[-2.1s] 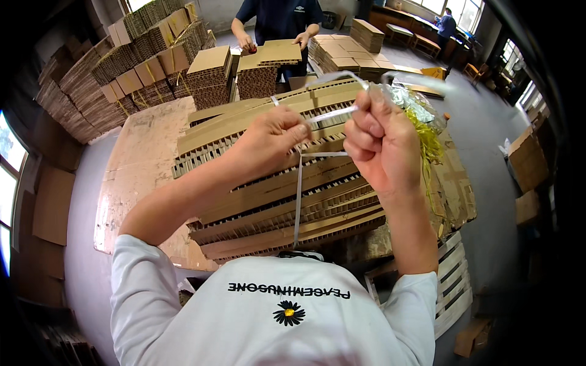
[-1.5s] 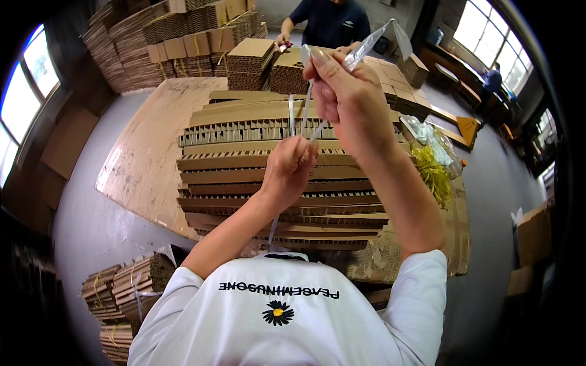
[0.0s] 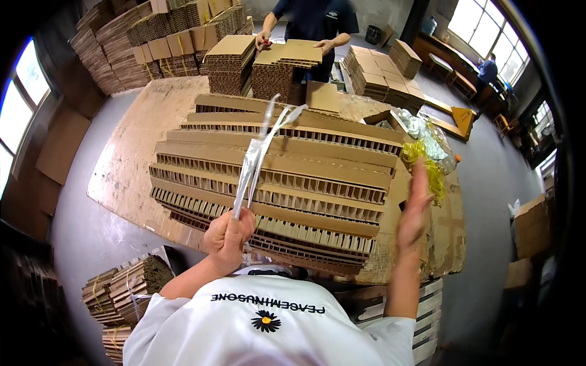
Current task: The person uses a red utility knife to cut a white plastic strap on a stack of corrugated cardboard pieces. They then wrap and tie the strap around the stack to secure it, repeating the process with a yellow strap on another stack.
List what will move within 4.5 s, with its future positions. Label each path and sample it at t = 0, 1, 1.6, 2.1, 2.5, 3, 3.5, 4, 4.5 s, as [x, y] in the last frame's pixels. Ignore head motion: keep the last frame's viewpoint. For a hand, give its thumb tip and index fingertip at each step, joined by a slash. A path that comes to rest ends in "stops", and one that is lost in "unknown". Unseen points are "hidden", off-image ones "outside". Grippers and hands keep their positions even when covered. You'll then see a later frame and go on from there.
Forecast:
bundle of honeycomb cardboard strips (white-tied): [273, 183] [273, 177] [264, 186] [233, 174] stops
white plastic strap: [252, 174] [270, 161] [262, 192] [229, 147] [223, 165] [220, 138] [229, 167] [237, 173] [218, 162]
left hand: [232, 220]/[239, 237] [261, 203]/[253, 215] [256, 237]/[249, 245] [227, 173]/[241, 177] [207, 179]/[222, 196] [211, 176]/[213, 202] [229, 214]/[223, 222] [246, 209]/[241, 221] [228, 202]/[222, 214]
right hand: [447, 191]/[430, 159] [328, 135]/[336, 125] [280, 119]/[284, 121] [245, 189]/[231, 176] [245, 144]/[242, 155] [224, 89]/[236, 112] [247, 123]/[238, 122] [245, 160]/[239, 158] [231, 136]/[241, 135]

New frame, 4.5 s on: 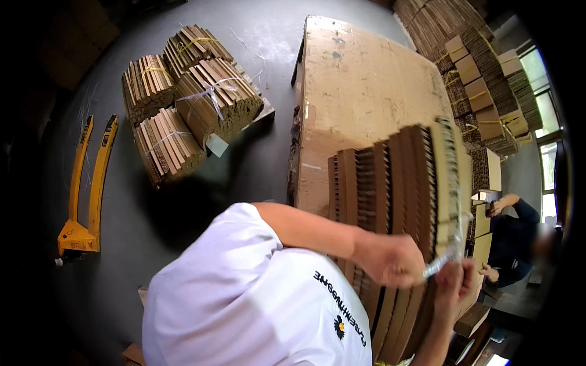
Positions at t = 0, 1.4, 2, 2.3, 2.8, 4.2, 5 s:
white plastic strap: [441, 261] [409, 249] [427, 263] [425, 259] [432, 260] [412, 275] [404, 261]
left hand: [411, 285]/[398, 277] [416, 259]/[438, 253] [422, 262]/[430, 262] [425, 256]/[431, 255] [429, 248]/[436, 249] [401, 244]/[413, 237] [357, 179]/[362, 179]
right hand: [459, 267]/[456, 271] [428, 270]/[430, 265] [433, 280]/[435, 277] [435, 271]/[440, 262] [444, 258]/[453, 255] [438, 267]/[446, 272] [474, 309]/[459, 310]

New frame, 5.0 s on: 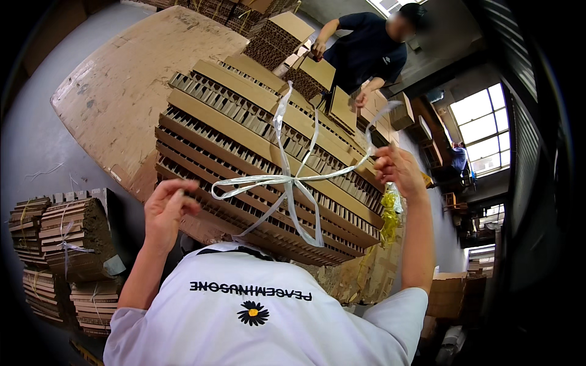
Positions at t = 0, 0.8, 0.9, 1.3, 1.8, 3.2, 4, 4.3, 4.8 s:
bundle of honeycomb cardboard strips (white-tied): [273, 165] [239, 187] [230, 184] [229, 183] [145, 180] [90, 298] [96, 286] stops
white plastic strap: [290, 180] [188, 124] [195, 121] [186, 119] [83, 140] [93, 318] [85, 324] stops
left hand: [182, 195]/[186, 187] [161, 212]/[178, 207] [162, 219]/[179, 215] [186, 241]/[197, 233] [144, 261]/[143, 246] [127, 326]/[122, 324] outside outside outside
right hand: [391, 142]/[380, 154] [361, 164]/[343, 172] [351, 173]/[337, 172] [298, 198]/[287, 197] [229, 160]/[222, 161] [95, 332]/[76, 324] [73, 327]/[71, 323] [58, 331]/[56, 327] [40, 281]/[44, 275]

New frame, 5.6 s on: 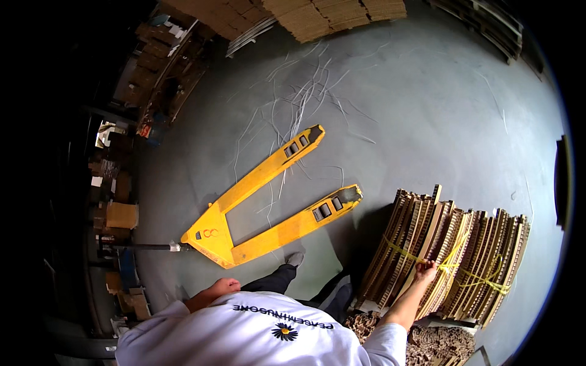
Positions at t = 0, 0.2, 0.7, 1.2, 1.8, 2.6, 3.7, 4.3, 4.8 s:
bundle of honeycomb cardboard strips (yellow-tied): [419, 256] [417, 259] [354, 215] [330, 215] outside outside hidden hidden hidden
yellow plastic strap: [441, 265] [426, 259] [357, 208] [153, 250] outside hidden hidden hidden hidden
left hand: [241, 289]/[240, 293] [243, 277]/[243, 279] [251, 184]/[263, 191] [259, 192]/[280, 199] [272, 360]/[280, 359] outside unknown
right hand: [437, 258]/[432, 259] [413, 246]/[408, 248] [348, 203]/[345, 215] [177, 235]/[194, 253] outside unknown

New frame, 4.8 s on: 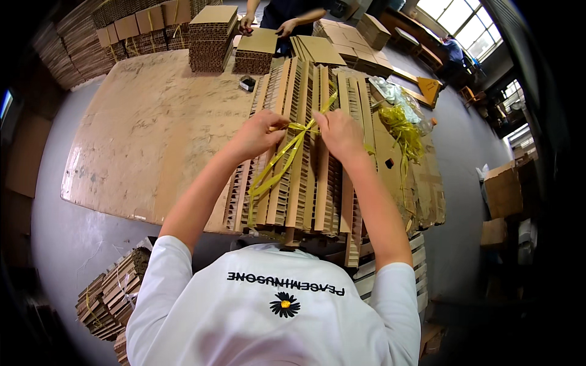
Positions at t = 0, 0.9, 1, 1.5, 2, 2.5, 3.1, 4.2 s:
yellow plastic strap: [302, 130] [313, 121] [307, 124] [319, 127] [377, 93] [376, 82] [311, 119] [314, 122]
left hand: [282, 131]/[286, 123] [298, 114]/[300, 114] [297, 96]/[289, 105] [304, 104]/[304, 101] [298, 130]/[292, 134] [296, 130]/[290, 136] [288, 127]/[286, 114] [180, 3]/[185, 13]
right hand: [319, 121]/[322, 122] [340, 81]/[339, 88] [328, 96]/[326, 100] [338, 96]/[330, 115] [513, 60]/[506, 61] [541, 177]/[540, 188] [337, 120]/[338, 119] [418, 170]/[422, 168]

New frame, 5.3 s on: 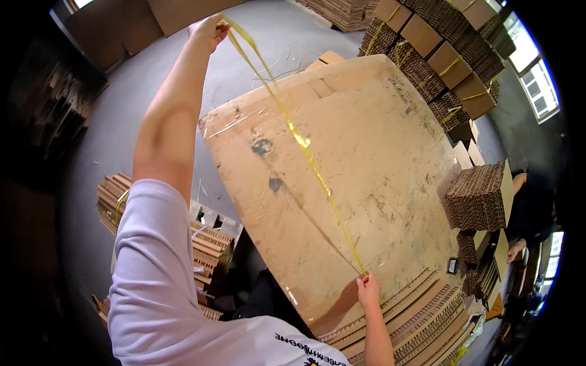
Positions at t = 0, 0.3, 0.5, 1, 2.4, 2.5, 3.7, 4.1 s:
bundle of honeycomb cardboard strips (yellow-tied): [412, 325] [412, 325] [412, 325] [412, 325] [412, 325] [412, 325] [405, 329] [392, 314]
yellow plastic strap: [304, 145] [303, 168] [299, 169] [298, 168] [322, 200] stops
small black cutter: outside outside outside outside outside outside outside [399, 305]
left hand: [220, 14]/[220, 19] [238, 73]/[232, 75] [241, 107]/[229, 104] [228, 54]/[218, 49] [384, 340]/[370, 322] [377, 342]/[361, 326] [371, 352]/[389, 339] [344, 309]/[358, 294]
right hand: [357, 281]/[365, 281] [360, 282]/[366, 283] [360, 282]/[365, 285] [360, 281]/[365, 284] outside outside outside [409, 311]/[403, 310]

